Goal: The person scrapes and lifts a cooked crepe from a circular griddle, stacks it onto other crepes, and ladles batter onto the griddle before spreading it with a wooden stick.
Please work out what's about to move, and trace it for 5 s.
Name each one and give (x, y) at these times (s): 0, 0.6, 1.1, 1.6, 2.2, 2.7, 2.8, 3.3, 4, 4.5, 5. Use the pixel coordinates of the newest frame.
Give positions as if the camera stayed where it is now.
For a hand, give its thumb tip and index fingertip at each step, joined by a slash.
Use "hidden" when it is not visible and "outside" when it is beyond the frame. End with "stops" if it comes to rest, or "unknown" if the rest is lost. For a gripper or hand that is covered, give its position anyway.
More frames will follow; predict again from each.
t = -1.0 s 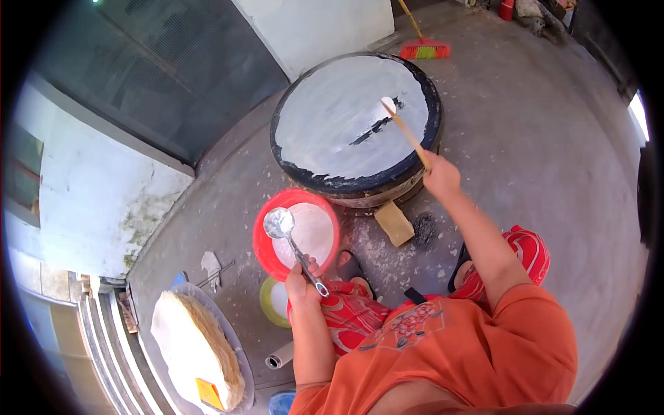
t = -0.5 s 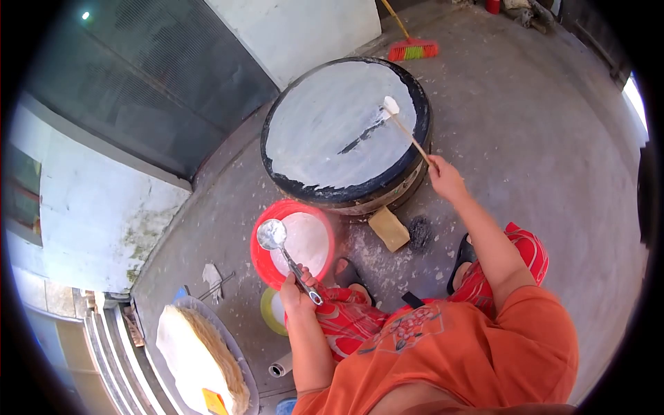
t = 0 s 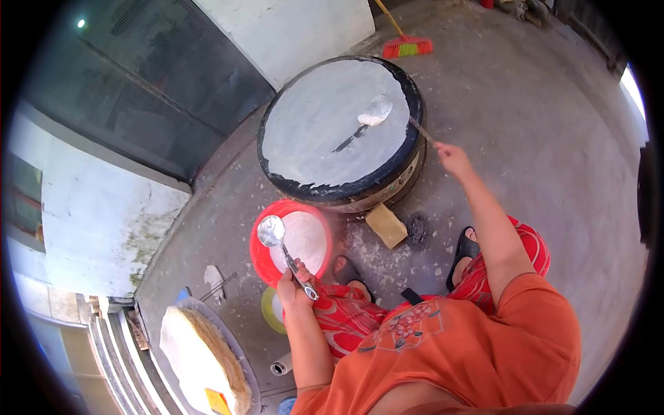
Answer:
wooden spreading stick: (419, 129) (389, 167) (385, 171) (390, 168) (395, 186) (387, 182) (384, 178) (389, 183) (406, 132) (413, 132) (342, 152)
metal ladle: (282, 246) (275, 218) (321, 181) (311, 166) (275, 259) (299, 263) stops
left hand: (287, 267)/(297, 261) (285, 268)/(296, 255) (334, 219)/(342, 222) (304, 212)/(315, 198) (269, 278)/(280, 275) (275, 282)/(287, 284) (263, 279)/(271, 277) (285, 206)/(289, 197) (312, 203)/(320, 197) (317, 203)/(324, 197) (318, 204)/(327, 197)
right hand: (437, 155)/(431, 150) (416, 180)/(409, 173) (402, 196)/(397, 187) (397, 183)/(393, 175) (413, 212)/(406, 185) (400, 197)/(395, 183) (397, 195)/(392, 181) (403, 206)/(401, 184) (415, 146)/(412, 135) (418, 148)/(412, 138) (353, 157)/(346, 156)

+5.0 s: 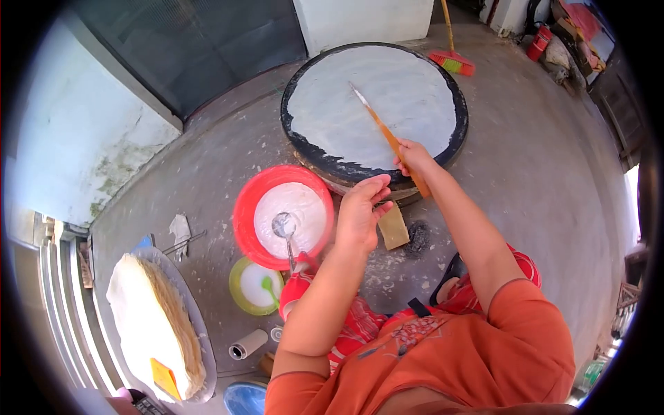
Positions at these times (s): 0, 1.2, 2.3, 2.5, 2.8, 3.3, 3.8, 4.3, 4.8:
wooden spreading stick: (389, 136) (398, 106) (372, 111) (384, 119) (391, 114) (424, 128) (433, 167) (406, 176) (445, 185)
left hand: (377, 182)/(385, 177) (374, 182)/(383, 177) (371, 183)/(381, 178) (376, 186)/(385, 181) (381, 189)/(390, 184) (374, 186)/(384, 181) (382, 193)/(390, 189) (376, 191)/(384, 187) (379, 195)/(387, 191)
right hand: (400, 145)/(390, 142) (408, 116)/(402, 108) (397, 121)/(391, 117) (397, 134)/(391, 131) (406, 124)/(397, 115) (437, 148)/(429, 142) (443, 194)/(441, 180) (434, 209)/(430, 194) (454, 223)/(454, 208)

